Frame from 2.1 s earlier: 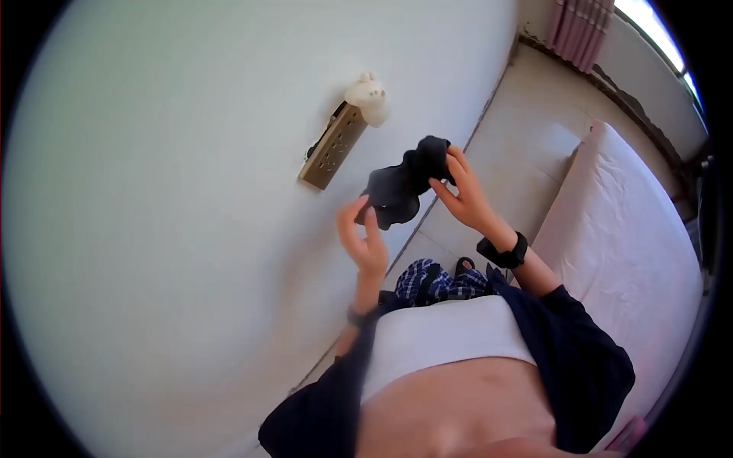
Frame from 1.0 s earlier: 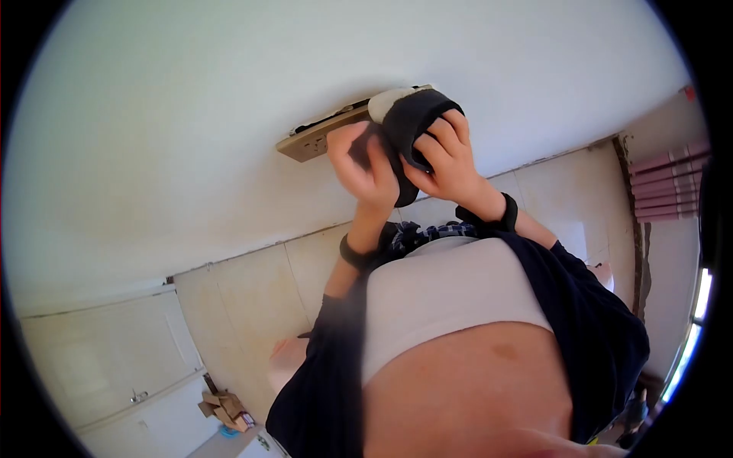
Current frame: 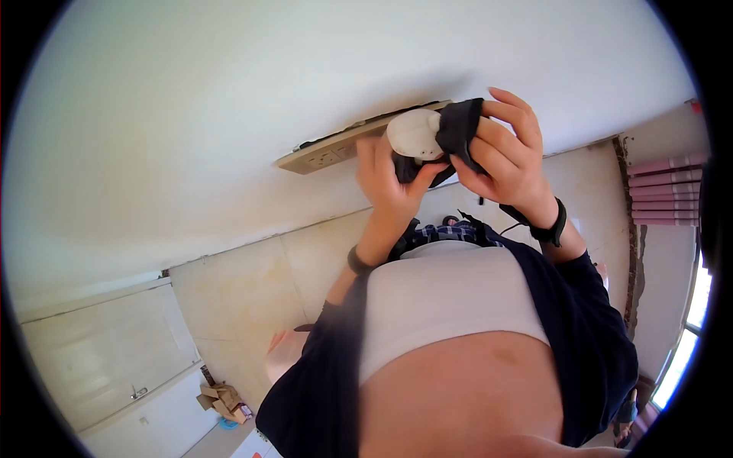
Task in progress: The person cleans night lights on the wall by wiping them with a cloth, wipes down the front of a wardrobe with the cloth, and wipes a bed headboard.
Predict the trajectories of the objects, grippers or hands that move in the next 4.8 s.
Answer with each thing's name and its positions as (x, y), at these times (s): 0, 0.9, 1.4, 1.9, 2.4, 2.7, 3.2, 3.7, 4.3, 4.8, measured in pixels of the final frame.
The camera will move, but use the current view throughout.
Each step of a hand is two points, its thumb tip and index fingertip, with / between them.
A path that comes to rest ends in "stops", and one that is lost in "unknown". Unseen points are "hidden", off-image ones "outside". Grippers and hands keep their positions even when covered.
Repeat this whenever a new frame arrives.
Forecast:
dark gray cloth: (444, 149) (447, 144) (405, 171) (416, 175) (426, 179) (412, 178) (420, 150) (436, 154) (411, 166) (427, 162)
left hand: (450, 159)/(402, 126) (439, 159)/(393, 124) (335, 146)/(307, 129) (398, 123)/(387, 116) (423, 112)/(417, 109) (362, 143)/(358, 132) (406, 159)/(380, 123) (415, 144)/(386, 114) (403, 149)/(375, 119) (394, 151)/(359, 126)
right hand: (460, 153)/(466, 142) (454, 115)/(451, 107) (466, 161)/(469, 133) (422, 181)/(443, 134) (427, 176)/(441, 134) (425, 173)/(442, 128) (425, 151)/(428, 127) (452, 107)/(450, 93) (425, 136)/(409, 124) (467, 130)/(460, 118)

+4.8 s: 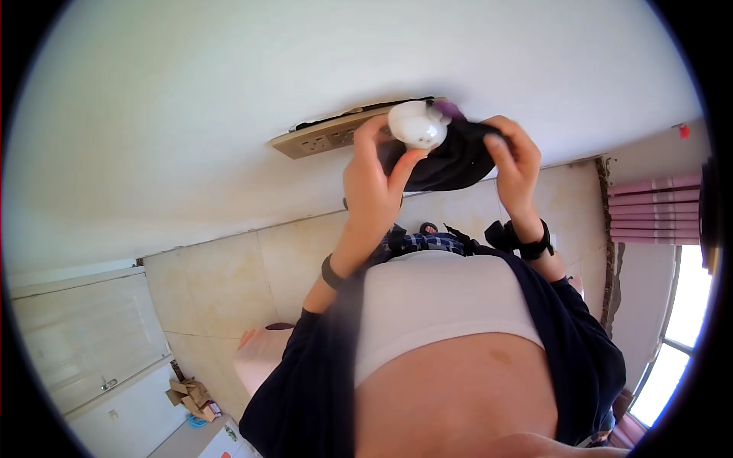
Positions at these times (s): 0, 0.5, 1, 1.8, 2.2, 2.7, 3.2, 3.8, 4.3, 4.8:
dark gray cloth: (449, 163) (451, 173) (431, 158) (433, 158) (431, 162) (433, 172) (431, 167) (434, 183) (441, 183) (441, 179)
left hand: (418, 148)/(387, 119) (389, 213)/(367, 176) (382, 148)/(376, 139) (401, 163)/(403, 160) (389, 159)/(376, 148) (407, 158)/(394, 140) (405, 159)/(388, 138) (408, 160)/(391, 142) (413, 163)/(398, 152) (412, 162)/(399, 151)
right hand: (488, 136)/(483, 123) (511, 154)/(500, 127) (428, 186)/(435, 162) (421, 197)/(420, 176) (441, 176)/(454, 143) (451, 172)/(454, 146) (448, 161)/(457, 141) (449, 160)/(447, 131) (463, 151)/(450, 136) (465, 147)/(454, 129)

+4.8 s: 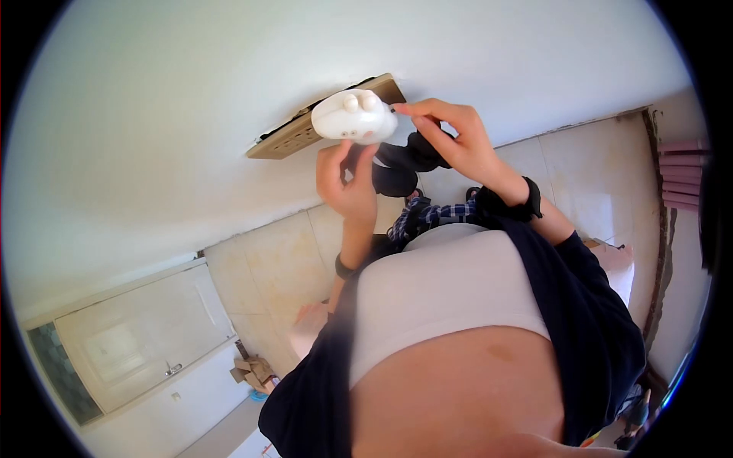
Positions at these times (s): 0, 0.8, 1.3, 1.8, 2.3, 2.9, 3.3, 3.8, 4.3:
dark gray cloth: (401, 160) (400, 159) (403, 160) (407, 161) (379, 156) (372, 216) (392, 194) (398, 105) (402, 96)
left hand: (374, 145)/(350, 139) (369, 147)/(353, 139) (369, 151)/(354, 138) (381, 154)/(360, 148) (362, 141)/(331, 129) (371, 166)/(356, 154) (394, 149)/(386, 137) (404, 96)/(385, 62) (419, 83)/(408, 68)
right hand: (420, 120)/(400, 103) (398, 114)/(403, 110) (429, 125)/(427, 118) (433, 131)/(423, 118) (400, 111)/(400, 102) (408, 120)/(424, 106) (447, 105)/(469, 91) (454, 133)/(459, 109) (467, 125)/(470, 96)

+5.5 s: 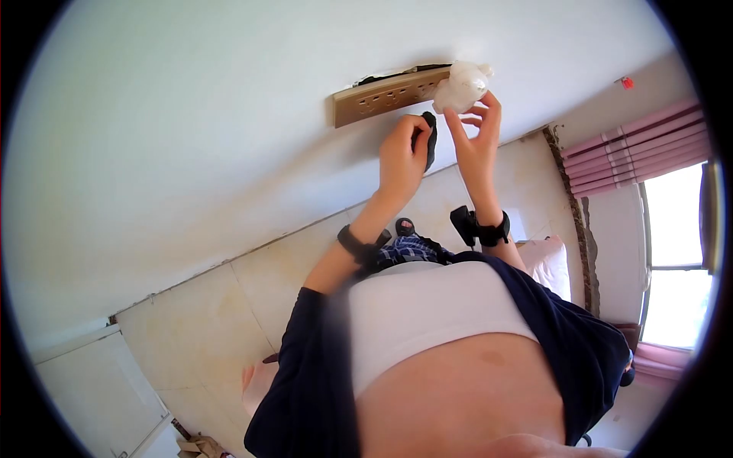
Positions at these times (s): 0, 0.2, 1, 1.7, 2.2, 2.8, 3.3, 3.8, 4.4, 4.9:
dark gray cloth: (427, 137) (423, 143) (409, 139) (406, 157) (452, 178) (532, 200) (577, 199) (577, 218) (616, 218) (627, 187)
left hand: (425, 133)/(423, 128) (421, 129)/(420, 126) (413, 138)/(410, 138) (386, 131)/(402, 112) (452, 156)/(455, 139) (542, 196)/(552, 194) (573, 211)/(574, 192) (563, 217)/(567, 206) (613, 206)/(618, 200) (625, 182)/(625, 179)
right hand: (444, 112)/(474, 87) (439, 98)/(465, 85) (414, 164)/(431, 139) (397, 172)/(409, 166) (449, 199)/(455, 184) (526, 204)/(524, 197) (575, 204)/(584, 190) (585, 223)/(592, 217) (617, 230)/(617, 228) (630, 199)/(630, 198)

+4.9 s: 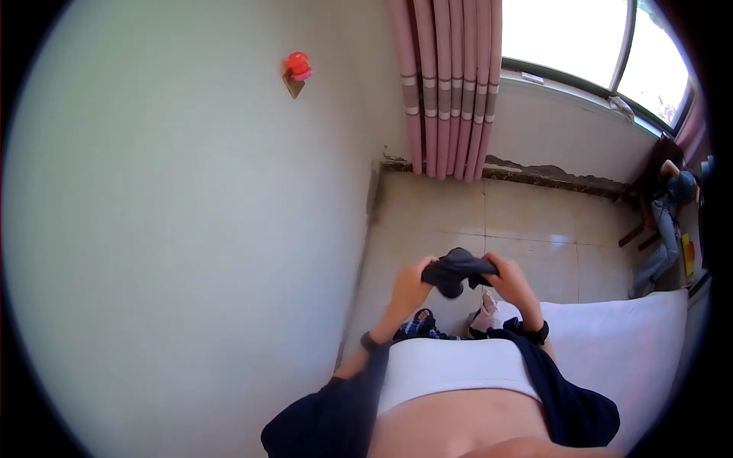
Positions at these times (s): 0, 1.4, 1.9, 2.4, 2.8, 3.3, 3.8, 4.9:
dark gray cloth: (457, 270) (330, 114) (328, 114) (327, 117) (320, 124) (316, 131) (313, 95) (330, 81)
left hand: (440, 276)/(438, 266) (324, 110)/(318, 108) (325, 108)/(320, 107) (322, 111)/(316, 110) (312, 119)/(310, 121) (311, 125)/(310, 125) (312, 93)/(305, 91) (330, 84)/(323, 78)
right hand: (485, 274)/(485, 265) (314, 74)/(312, 73) (315, 73)/(311, 73) (315, 76)/(313, 71) (317, 74)/(314, 69) (321, 72)/(318, 70) (333, 102)/(331, 99) (326, 72)/(320, 68)

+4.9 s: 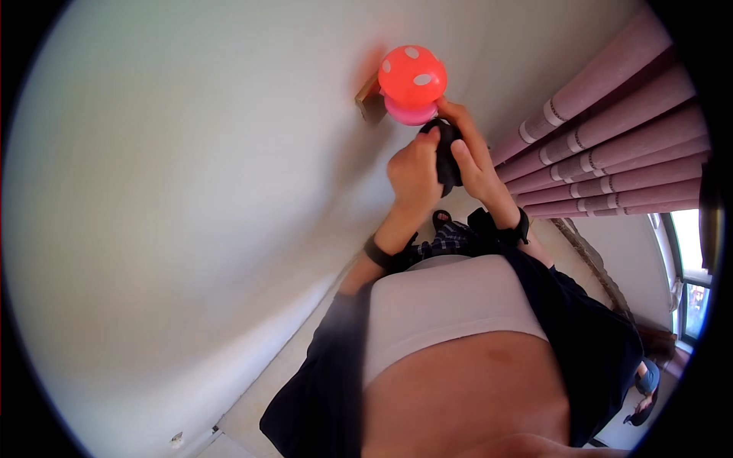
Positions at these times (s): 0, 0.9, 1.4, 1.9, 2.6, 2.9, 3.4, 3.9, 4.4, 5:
dark gray cloth: (444, 153) (432, 156) (512, 25) (488, 54) (456, 85) (455, 110) (457, 130) (406, 289) (377, 405) (309, 450)
left hand: (441, 144)/(434, 123) (436, 151)/(417, 127) (426, 92)/(354, 63) (420, 86)/(354, 60) (426, 90)/(368, 65) (427, 90)/(370, 67) (417, 93)/(361, 74) (417, 296)/(381, 277) (381, 402)/(373, 403) (322, 445)/(310, 448)
right hand: (449, 140)/(440, 100) (430, 169)/(431, 126) (454, 53)/(430, 29) (477, 49)/(463, 23) (453, 78)/(443, 55) (454, 122)/(454, 93) (455, 123)/(451, 101) (406, 280)/(396, 272) (371, 411)/(358, 416) outside

